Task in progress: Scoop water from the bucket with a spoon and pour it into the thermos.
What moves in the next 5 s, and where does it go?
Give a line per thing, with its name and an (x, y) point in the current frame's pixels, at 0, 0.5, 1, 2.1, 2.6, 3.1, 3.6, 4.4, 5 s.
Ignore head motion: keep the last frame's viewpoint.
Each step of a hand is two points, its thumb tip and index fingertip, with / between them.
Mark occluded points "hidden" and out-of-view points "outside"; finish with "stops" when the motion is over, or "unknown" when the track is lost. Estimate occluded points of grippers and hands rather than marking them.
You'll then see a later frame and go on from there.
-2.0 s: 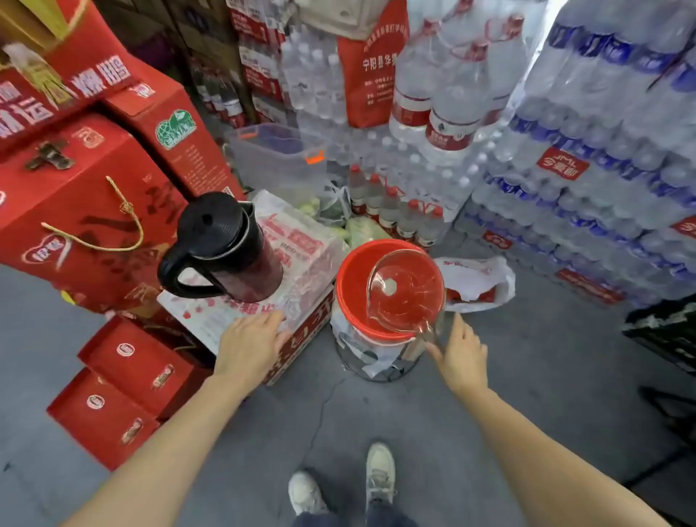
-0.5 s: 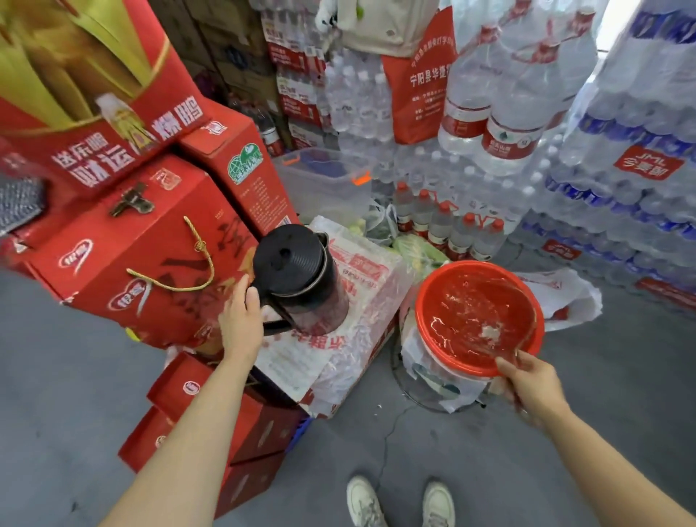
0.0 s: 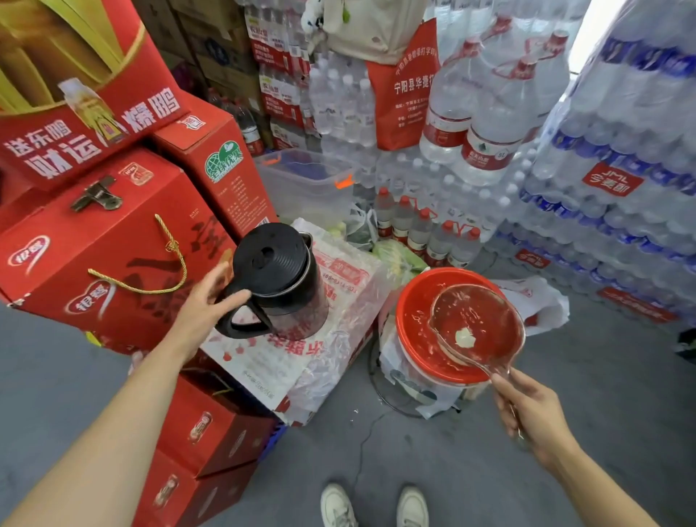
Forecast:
clear plastic water scoop: (477, 328) (458, 319) (376, 266) (305, 226) (302, 222) (283, 228) (285, 224) (464, 321) (466, 322)
left hand: (254, 290)/(238, 260) (288, 266)/(239, 219) (238, 278)/(172, 259) (245, 298)/(182, 236) (245, 296)/(184, 236) (246, 298)/(185, 235) (232, 278)/(181, 232) (217, 266)/(165, 235) (217, 264)/(162, 233)
right hand: (493, 375)/(485, 373) (480, 370)/(470, 354) (409, 324)/(396, 314) (334, 269)/(333, 246) (329, 265)/(339, 227) (328, 278)/(320, 231) (318, 276)/(316, 239) (497, 374)/(493, 322) (480, 372)/(491, 350)

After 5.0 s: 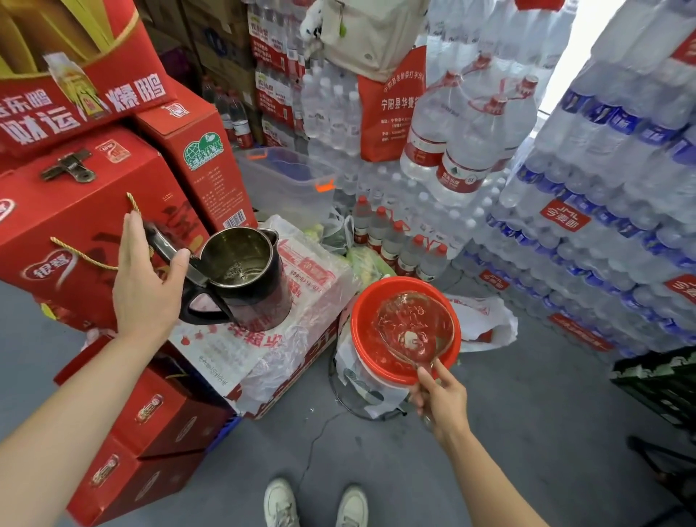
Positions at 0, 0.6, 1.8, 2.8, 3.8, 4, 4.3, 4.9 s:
black and red kettle-style thermos with hinged lid: (245, 279) (238, 276) (215, 273) (219, 270) (220, 270) (223, 269) (226, 269) (245, 272)
clear plastic water scoop: (414, 329) (403, 294) (277, 216) (271, 217) (251, 217) (264, 215) (293, 212) (366, 252)
left hand: (180, 248)/(130, 212) (185, 247)/(135, 211) (200, 255)/(146, 208) (202, 256)/(152, 208) (198, 257)/(148, 208) (206, 257)/(153, 208) (208, 255)/(161, 203) (241, 253)/(210, 198)
right hand: (420, 375)/(433, 356) (417, 350)/(430, 319) (291, 255)/(308, 227) (294, 253)/(297, 214) (276, 255)/(274, 214) (283, 253)/(295, 222) (309, 261)/(323, 240) (374, 304)/(377, 281)

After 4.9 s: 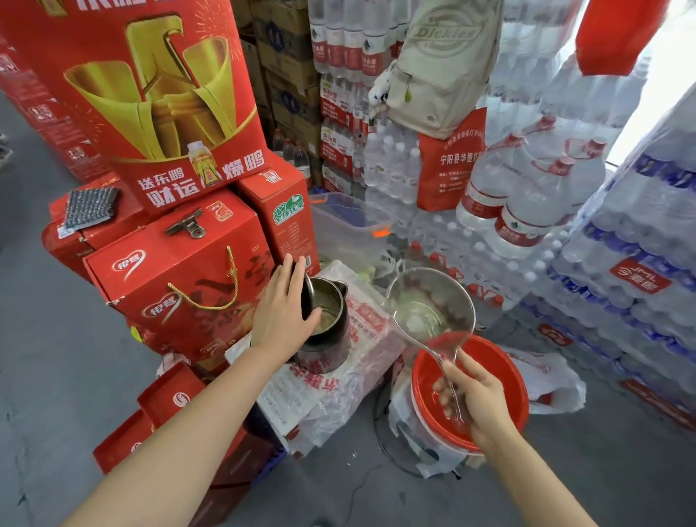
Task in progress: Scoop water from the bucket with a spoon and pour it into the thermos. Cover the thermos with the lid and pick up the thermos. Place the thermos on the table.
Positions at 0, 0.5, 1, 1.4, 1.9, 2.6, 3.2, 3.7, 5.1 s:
black and red kettle-style thermos with hinged lid: (322, 324) (330, 325) (319, 321) (314, 317) (307, 314) (309, 310) (351, 286) (635, 414) hidden
clear plastic water scoop: (431, 310) (470, 383) (459, 382) (462, 393) (462, 393) (462, 393) (462, 393) (462, 393) hidden
left hand: (319, 306)/(298, 257) (332, 315)/(324, 273) (331, 333)/(321, 297) (318, 339)/(315, 303) (282, 335)/(276, 307) (287, 318)/(278, 300) (320, 266)/(314, 239) (595, 329)/(592, 268) unknown
right hand: (443, 367)/(445, 342) (468, 435)/(484, 418) (454, 414)/(480, 397) (337, 346)/(341, 316) (317, 324)/(346, 297) (344, 296)/(345, 295) (362, 299)/(421, 261) (674, 447)/outside unknown

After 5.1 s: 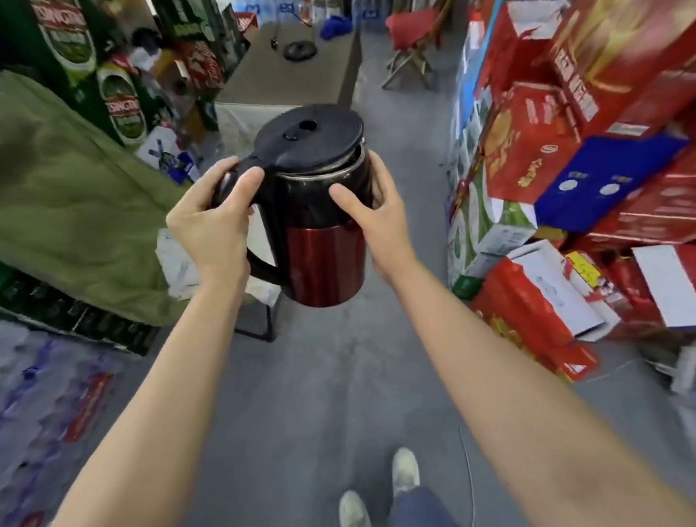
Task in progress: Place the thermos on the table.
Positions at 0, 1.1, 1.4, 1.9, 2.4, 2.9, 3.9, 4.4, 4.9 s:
black and red kettle-style thermos with hinged lid: (316, 206) (373, 14) outside outside outside outside outside stops
left hand: (255, 169)/(239, 165) outside outside outside outside outside outside outside outside
right hand: (334, 192)/(354, 158) (384, 5)/outside outside outside outside outside outside outside outside

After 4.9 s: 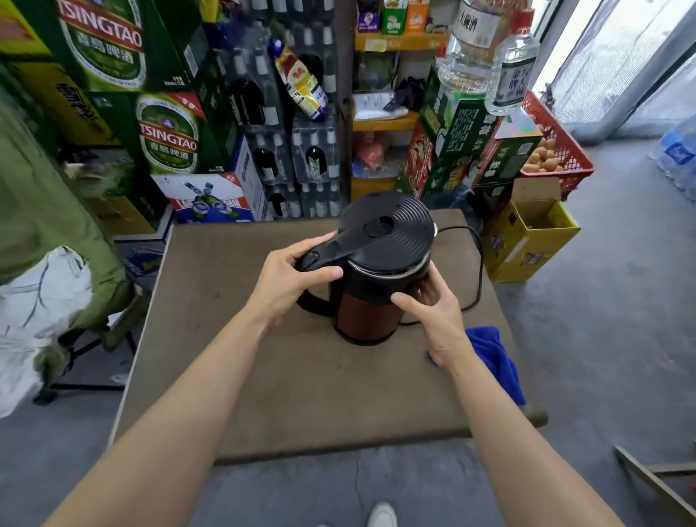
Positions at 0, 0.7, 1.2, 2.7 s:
black and red kettle-style thermos with hinged lid: (377, 266) (387, 271) (370, 254) (371, 271)
left hand: (339, 275)/(334, 238) (341, 280)/(339, 239) (327, 253)/(323, 219) (385, 269)/(381, 209)
right hand: (389, 298)/(411, 255) (424, 256)/(409, 252) (403, 238)/(398, 231) (400, 240)/(412, 234)

